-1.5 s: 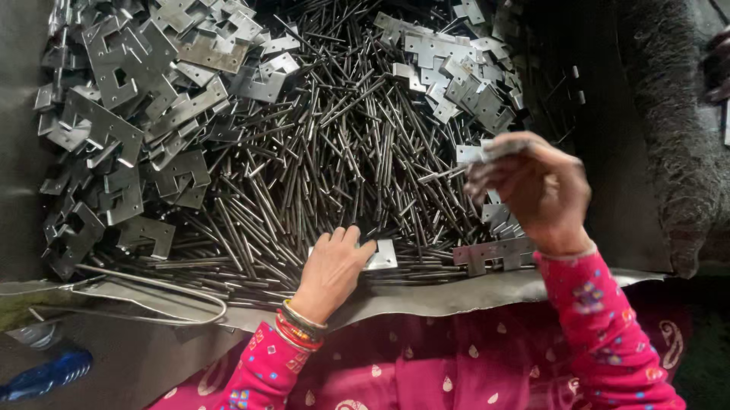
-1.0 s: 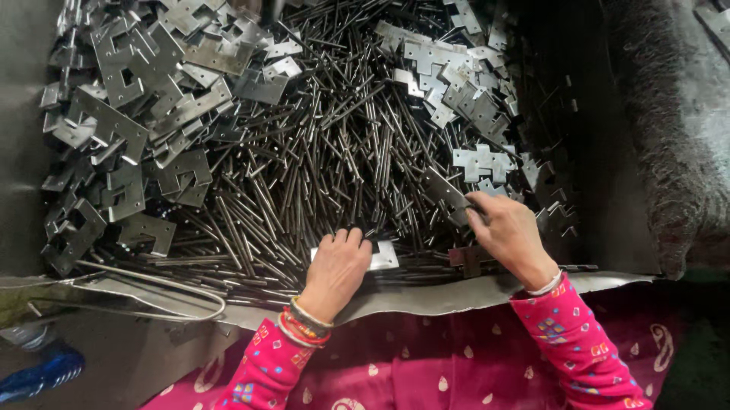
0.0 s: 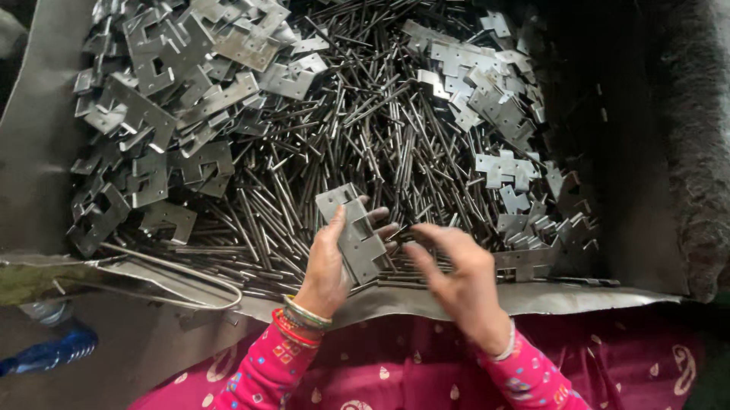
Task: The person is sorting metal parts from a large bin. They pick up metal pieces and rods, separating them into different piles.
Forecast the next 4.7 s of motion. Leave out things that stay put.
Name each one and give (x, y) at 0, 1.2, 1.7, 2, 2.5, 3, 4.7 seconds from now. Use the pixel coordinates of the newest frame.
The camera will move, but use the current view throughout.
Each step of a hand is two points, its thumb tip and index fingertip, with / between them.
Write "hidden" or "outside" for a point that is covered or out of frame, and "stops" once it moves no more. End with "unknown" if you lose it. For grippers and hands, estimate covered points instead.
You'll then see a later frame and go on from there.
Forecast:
notched steel hinge leaf: (346, 235) (394, 237) (690, 125) outside outside outside hidden
tabbed steel hinge leaf: (363, 232) (407, 229) (715, 120) outside outside outside hidden
notched steel hinge leaf: (205, 166) hidden hidden (172, 230) (361, 220) (409, 257) (392, 243)
tabbed steel hinge leaf: (505, 170) (505, 170) (505, 170) (505, 170) (503, 168) (511, 164) (407, 230)
left hand: (335, 205)/(366, 198) (236, 172)/(220, 168) unknown
right hand: (412, 248)/(420, 225) (416, 250)/(411, 239) (693, 162)/(693, 158) outside (482, 174)/(501, 148) (535, 168)/(537, 163) (422, 247)/(417, 229)

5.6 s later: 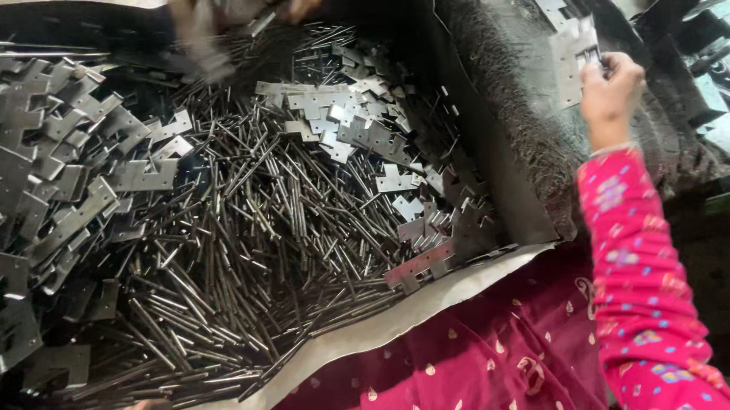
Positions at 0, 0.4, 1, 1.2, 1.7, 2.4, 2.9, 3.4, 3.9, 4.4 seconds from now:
notched steel hinge leaf: (569, 65) (561, 82) hidden hidden hidden hidden hidden hidden hidden hidden
tabbed steel hinge leaf: (584, 57) (569, 83) hidden hidden hidden hidden hidden hidden hidden hidden
long U-shaped metal rod: hidden hidden outside outside outside (45, 275) outside outside outside (138, 281)
bunch of steel hinge plates: outside outside outside outside outside outside outside (9, 197) (6, 236) (136, 300)
right hand: (585, 71)/(592, 63) (422, 174)/(432, 148) (193, 384)/(185, 379) (156, 402)/outside outside/(150, 403) (136, 288)/(98, 269) (33, 184)/(28, 151) (12, 187)/(20, 175) (95, 222)/(34, 185) (239, 265)/(182, 231)

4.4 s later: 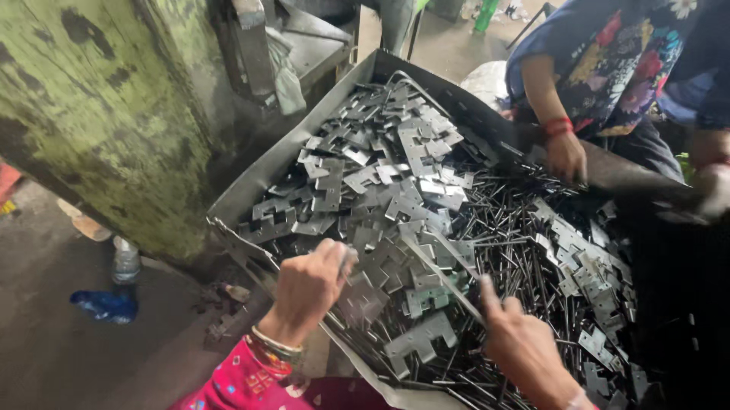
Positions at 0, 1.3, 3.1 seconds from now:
long U-shaped metal rod: (443, 268) (424, 284) hidden
bunch of steel hinge plates: (394, 268) (379, 244) (406, 272)
notched steel hinge leaf: hidden (285, 224) (348, 131)
left hand: (353, 255)/(346, 255) (282, 224)/(279, 215) (356, 128)/(357, 122)
right hand: (498, 316)/(488, 266) (476, 348)/(470, 295) unknown

